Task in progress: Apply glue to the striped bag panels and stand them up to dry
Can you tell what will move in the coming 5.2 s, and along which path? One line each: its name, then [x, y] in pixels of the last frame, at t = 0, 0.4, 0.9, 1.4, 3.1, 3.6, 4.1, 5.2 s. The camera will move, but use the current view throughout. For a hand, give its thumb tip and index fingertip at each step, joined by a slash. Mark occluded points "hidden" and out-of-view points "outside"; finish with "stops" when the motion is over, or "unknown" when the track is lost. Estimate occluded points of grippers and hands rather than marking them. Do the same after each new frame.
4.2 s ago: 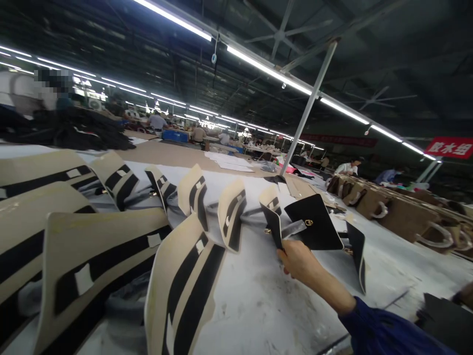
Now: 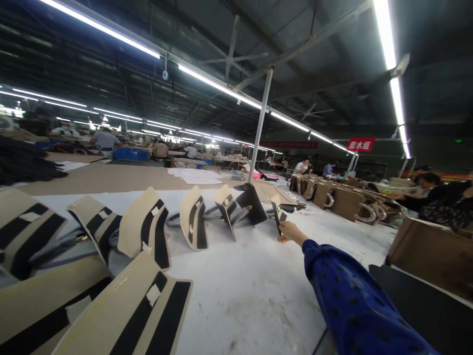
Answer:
right hand: [272, 221]/[275, 218] [356, 257]/[351, 245] unknown

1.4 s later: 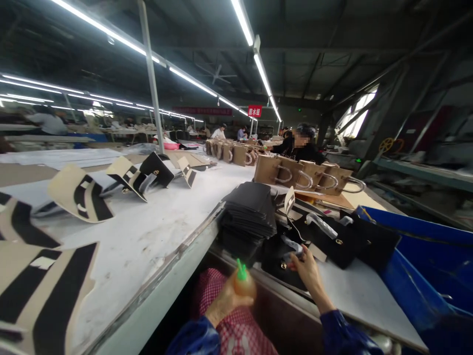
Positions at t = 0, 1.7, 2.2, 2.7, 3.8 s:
orange glue bottle with green nozzle: [243, 285] hidden hidden [346, 329] [286, 314]
beige and black striped bag panel: [285, 262] hidden hidden [265, 318] [249, 347]

